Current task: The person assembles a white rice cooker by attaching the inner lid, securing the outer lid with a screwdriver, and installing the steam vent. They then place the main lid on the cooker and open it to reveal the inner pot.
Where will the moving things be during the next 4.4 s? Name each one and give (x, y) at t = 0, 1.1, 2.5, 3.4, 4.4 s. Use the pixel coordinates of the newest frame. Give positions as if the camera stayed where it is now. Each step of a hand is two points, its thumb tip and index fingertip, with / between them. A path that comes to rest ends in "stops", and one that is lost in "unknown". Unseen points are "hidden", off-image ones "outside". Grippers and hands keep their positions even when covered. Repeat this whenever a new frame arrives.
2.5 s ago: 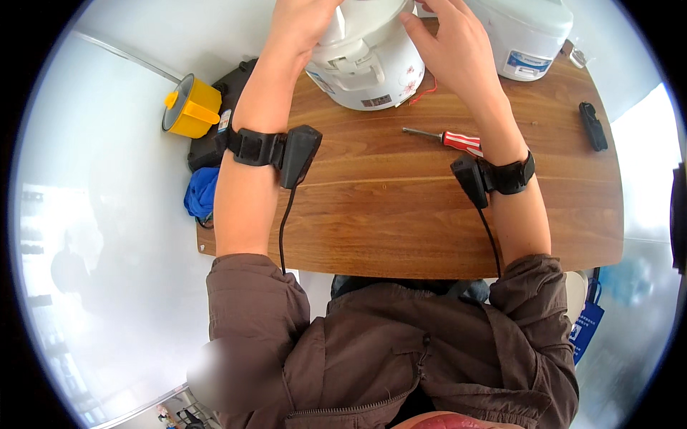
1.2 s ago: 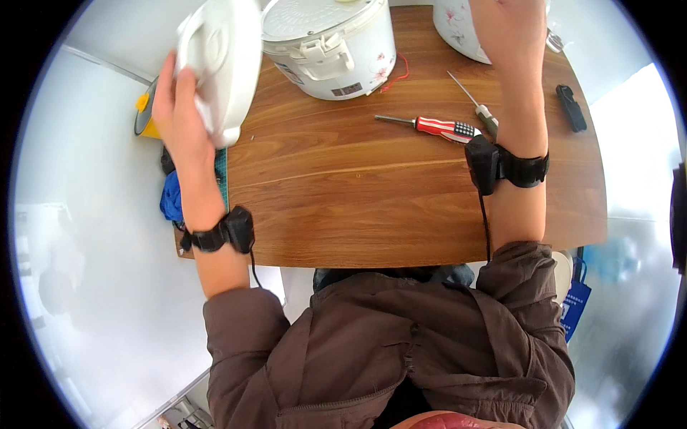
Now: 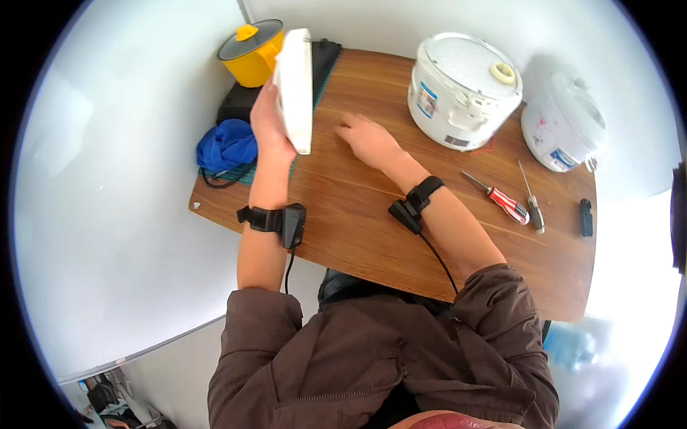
white outer lid with handle: (296, 90) (355, 125) stops
stars-and-stripes screwdriver: (501, 201) (501, 201) (459, 173) (457, 179) (455, 189)
short red wire: (488, 144) (488, 144) (488, 144) (488, 144) (509, 147)
left hand: (275, 86)/(284, 72) (455, 176)/(467, 165) (428, 144)/(433, 139) (410, 136)/(415, 131) (410, 138)/(413, 133)
right hand: (352, 136)/(344, 132) (460, 166)/(459, 161) (456, 185)/(457, 182) (451, 190)/(450, 180) (490, 160)/(494, 158)

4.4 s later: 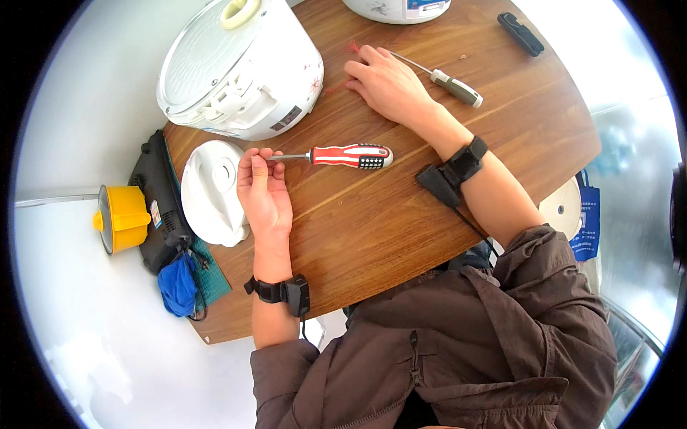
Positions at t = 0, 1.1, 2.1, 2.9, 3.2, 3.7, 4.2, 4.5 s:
stars-and-stripes screwdriver: (338, 157) (342, 157) (338, 157) (320, 151) (317, 152) (327, 160) stops
short red wire: (355, 49) (374, 60) (460, 21) (447, 19) (447, 19) outside (241, 1) (175, 22)
left hand: (255, 160)/(255, 151) (263, 156)/(265, 146) (268, 153)/(270, 144) (262, 152)/(264, 141) (257, 155)/(260, 146) (261, 153)/(263, 145) (273, 143)/(277, 134) (268, 146)/(272, 137)
right hand: (353, 82)/(356, 74) (385, 41)/(381, 46) (505, 12)/outside (343, 161)/(327, 137) (339, 162)/(322, 137) (419, 36)/(415, 31) (442, 32)/(422, 27) (237, 24)/(201, 45)

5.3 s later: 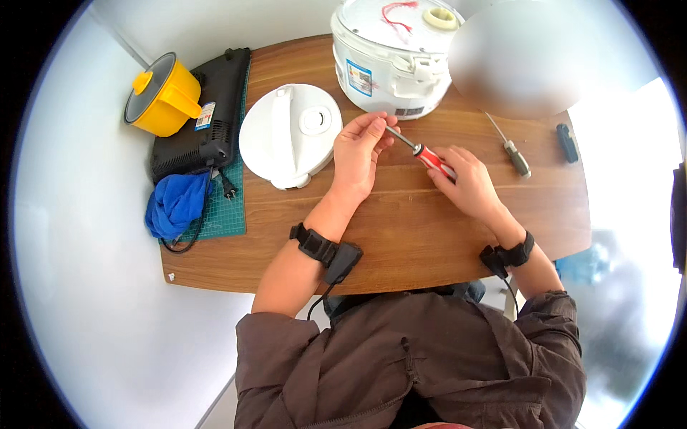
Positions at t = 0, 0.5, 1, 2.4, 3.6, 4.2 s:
stars-and-stripes screwdriver: (425, 156) (428, 151) (428, 153) (454, 172) (443, 158) (447, 152)
small metal screw: hidden (378, 121) (376, 122) (419, 95) hidden (419, 78)
left hand: (380, 120)/(385, 114) (370, 120)/(378, 115) (368, 121)/(377, 116) (403, 91)/(422, 92) (418, 80)/(438, 87) (421, 89)/(424, 116)
right hand: (434, 172)/(436, 151) (435, 168)/(436, 148) (436, 168)/(436, 148) (448, 213)/(460, 205) (427, 208)/(429, 200) (434, 197)/(437, 189)

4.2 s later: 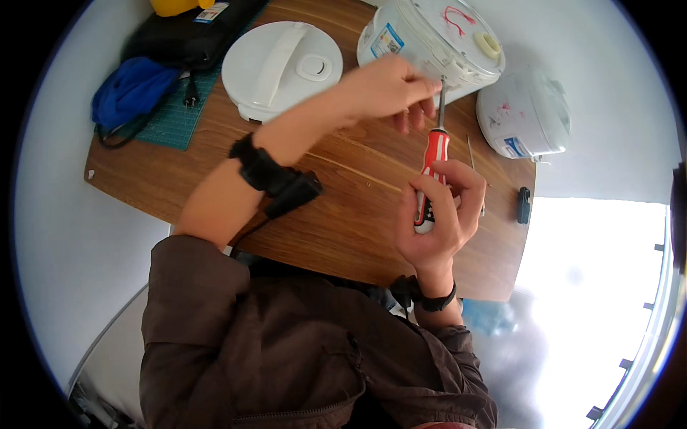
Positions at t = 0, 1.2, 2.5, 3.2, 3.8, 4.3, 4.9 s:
white rice cooker with hinged inner lid: (432, 45) (422, 29) (430, 34) (426, 33) (428, 33) (429, 34) (422, 31)
stars-and-stripes screwdriver: (436, 153) (500, 108) (502, 102) (497, 97) stops
left hand: (441, 89)/(426, 114) (425, 56)/(451, 29) (418, 49)/(440, 20) (415, 50)/(436, 19) (419, 51)/(439, 19) (416, 49)/(439, 20) (419, 52)/(442, 25)
right hand: (405, 189)/(415, 182) (534, 129)/(531, 126) (530, 122)/(523, 120) (526, 119)/(520, 116) (524, 121)/(524, 114) (520, 118)/(526, 115) (528, 119)/(517, 107)

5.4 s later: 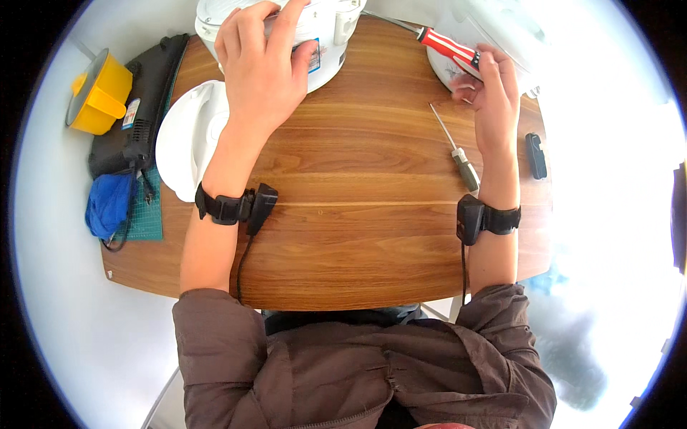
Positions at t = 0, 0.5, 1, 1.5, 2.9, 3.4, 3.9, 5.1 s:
white outer lid with handle: (193, 137) (193, 137) (193, 137) (193, 137) (193, 137) (193, 137) (213, 142) outside
white rice cooker with hinged inner lid: (288, 34) (275, 46) (289, 38) (295, 50) (308, 31) (278, 31) stops
stars-and-stripes screwdriver: (438, 42) (435, 42) (433, 48) (419, 69) (399, 84) (395, 129) (372, 134) (393, 168)
left hand: (305, 45)/outside (301, 47)/outside (314, 40)/(296, 1) (312, 32)/(275, 8) (293, 40)/(269, 12) (224, 35)/(211, 12) (218, 121)/(199, 110) outside
right hand: (488, 47)/(475, 46) (479, 53)/(466, 59) (467, 61)/(460, 65) (427, 88)/(424, 82) (402, 95)/(390, 87) (405, 141)/(401, 119) (386, 146)/(384, 125) outside

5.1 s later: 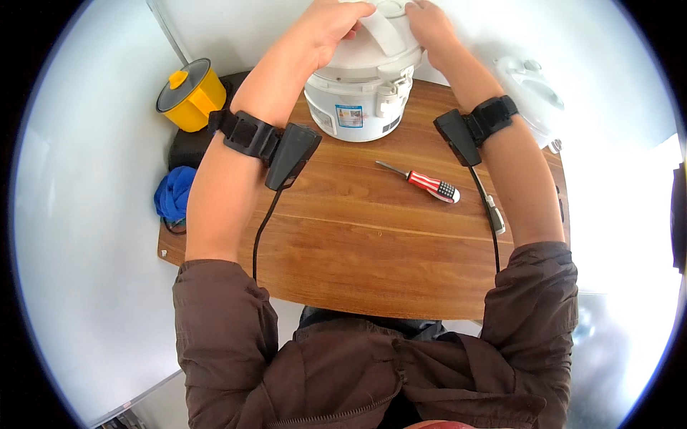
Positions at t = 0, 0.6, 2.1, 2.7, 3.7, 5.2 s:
white outer lid with handle: (369, 39) (358, 52) (356, 96) (358, 101) (353, 76) (355, 72)
white rice cooker with hinged inner lid: (360, 94) (360, 94) (355, 152) (355, 159) (341, 143) (345, 148)
left hand: (368, 9)/(369, 18) (310, 19)/(301, 10) (273, 125)/(289, 100) (317, 138)/(331, 98) (310, 97)/(316, 63) (317, 101)/(323, 66)
right hand: (409, 8)/(408, 8) (391, 31)/(392, 30) (399, 138)/(403, 94) (380, 151)/(380, 113) (355, 159)/(353, 152) (357, 107)/(364, 105)

